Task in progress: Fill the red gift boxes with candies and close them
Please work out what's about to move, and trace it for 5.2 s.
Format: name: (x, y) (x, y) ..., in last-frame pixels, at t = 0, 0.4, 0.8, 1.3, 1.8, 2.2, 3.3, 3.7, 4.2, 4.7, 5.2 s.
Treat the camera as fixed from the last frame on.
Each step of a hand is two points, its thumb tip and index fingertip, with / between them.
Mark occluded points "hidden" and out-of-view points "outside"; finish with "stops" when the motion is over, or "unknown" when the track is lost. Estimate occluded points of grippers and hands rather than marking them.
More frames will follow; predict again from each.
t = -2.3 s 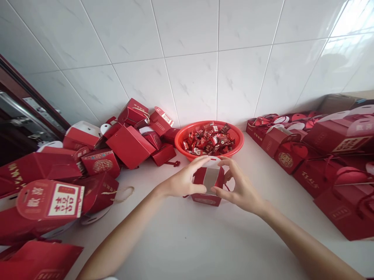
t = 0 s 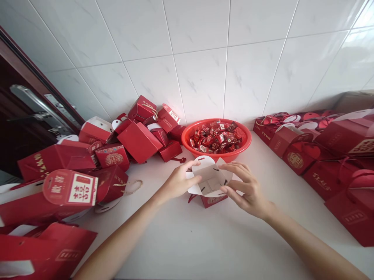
handful of red-wrapped candies: hidden hidden hidden hidden hidden hidden hidden (210, 128) (224, 133) (225, 133) (222, 130)
left hand: (200, 177)/(201, 163) (200, 177)/(198, 161) (201, 176)/(199, 160) (202, 168)/(200, 158) (199, 146)/(199, 145) (225, 151)/(228, 137) (204, 132)/(212, 129) (208, 131)/(215, 130) (219, 153)/(222, 146) (217, 141)/(222, 135) (220, 134)/(223, 122)
right hand: (222, 189)/(224, 193) (218, 198)/(218, 180) (219, 194)/(218, 177) (225, 184)/(222, 172) (231, 177)/(226, 169) (241, 165)/(235, 164) (243, 158)/(239, 159) (234, 124)/(232, 124) (226, 126)/(226, 126) (228, 126)/(227, 126) (220, 129)/(221, 127)

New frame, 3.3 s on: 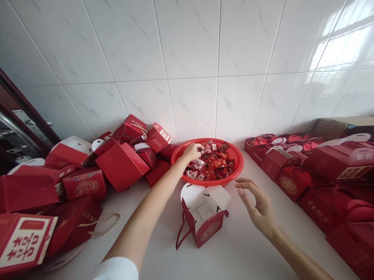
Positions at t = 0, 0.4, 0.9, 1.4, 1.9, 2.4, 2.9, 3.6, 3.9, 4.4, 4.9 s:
handful of red-wrapped candies: hidden (203, 150) (217, 156) (218, 155) (215, 153) (217, 153) (214, 153) (216, 150) (219, 151) (226, 155) (225, 157)
left hand: (197, 154)/(205, 150) (201, 153)/(209, 152) (212, 177)/(216, 169) (211, 163)/(216, 157) (213, 157)/(217, 144) (215, 158)/(215, 151) (215, 148)/(214, 149) (211, 153)/(214, 143) (211, 157)/(215, 155) (209, 175)/(213, 172) (212, 181)/(210, 177)
right hand: (239, 188)/(234, 188) (227, 148)/(225, 148) (220, 149)/(219, 149) (221, 149)/(220, 149) (214, 152)/(215, 149) (218, 147)/(222, 151) (212, 153)/(217, 153) (214, 149)/(218, 151) (220, 145)/(223, 149) (225, 144)/(226, 146) (223, 146)/(225, 148)

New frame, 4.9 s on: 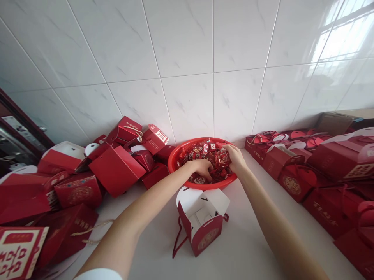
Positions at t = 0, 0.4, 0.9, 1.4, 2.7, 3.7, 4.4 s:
left hand: (211, 182)/(209, 178) (207, 184)/(209, 180) (206, 184)/(206, 181) (207, 169)/(205, 168) (206, 154)/(211, 148) (210, 153)/(211, 144) (208, 171)/(208, 170)

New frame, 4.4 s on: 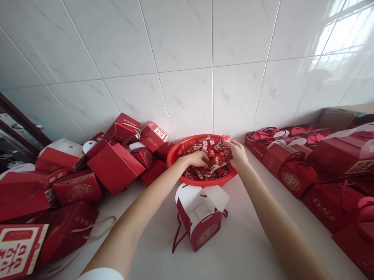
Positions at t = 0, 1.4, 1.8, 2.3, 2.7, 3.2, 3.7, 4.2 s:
handful of red-wrapped candies: (225, 150) (226, 150) (218, 148) (200, 165) (192, 187) (187, 191) (181, 192) (177, 190)
left hand: (207, 168)/(207, 167) (211, 169)/(211, 165) (207, 153)/(208, 140) (192, 165)/(194, 168) (182, 177)/(193, 181) (189, 183)/(192, 179) (186, 183)/(189, 179) (183, 176)/(186, 172)
right hand: (222, 141)/(224, 142) (223, 139)/(225, 141) (223, 139)/(225, 140) (210, 149)/(211, 151) (195, 185)/(207, 186) (199, 188)/(206, 194) (192, 182)/(196, 184) (193, 188)/(193, 189)

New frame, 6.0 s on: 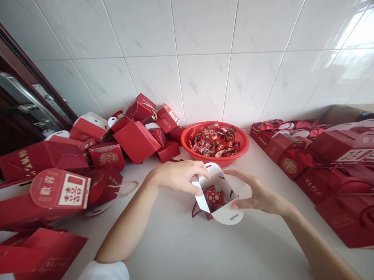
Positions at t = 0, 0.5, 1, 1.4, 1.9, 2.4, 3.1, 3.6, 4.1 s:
small red gift box with gold emblem and cord handles: (217, 194) (223, 192) (223, 186) (226, 187) (226, 192) stops
left hand: (203, 194)/(210, 184) (209, 178)/(215, 182) (206, 172)/(212, 174) (218, 183)/(224, 160) (228, 180)/(221, 182) (222, 186)/(220, 181) (222, 185)/(222, 176) (214, 182)/(218, 174) (209, 177)/(212, 169)
right hand: (230, 205)/(222, 171) (239, 196)/(229, 167) (236, 191)/(232, 163) (240, 187)/(234, 181) (233, 184)/(234, 175) (236, 172)/(234, 186) (242, 167)/(243, 175) (222, 177)/(227, 180) (223, 176)/(227, 180)

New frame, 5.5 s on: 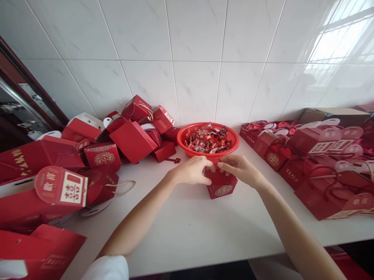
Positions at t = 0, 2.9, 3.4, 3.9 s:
small red gift box with gold emblem and cord handles: (221, 180) hidden (341, 140) (341, 140)
left hand: (210, 180)/(213, 175) (226, 173)/(228, 175) (191, 144)/(192, 143) (132, 120)/(134, 119)

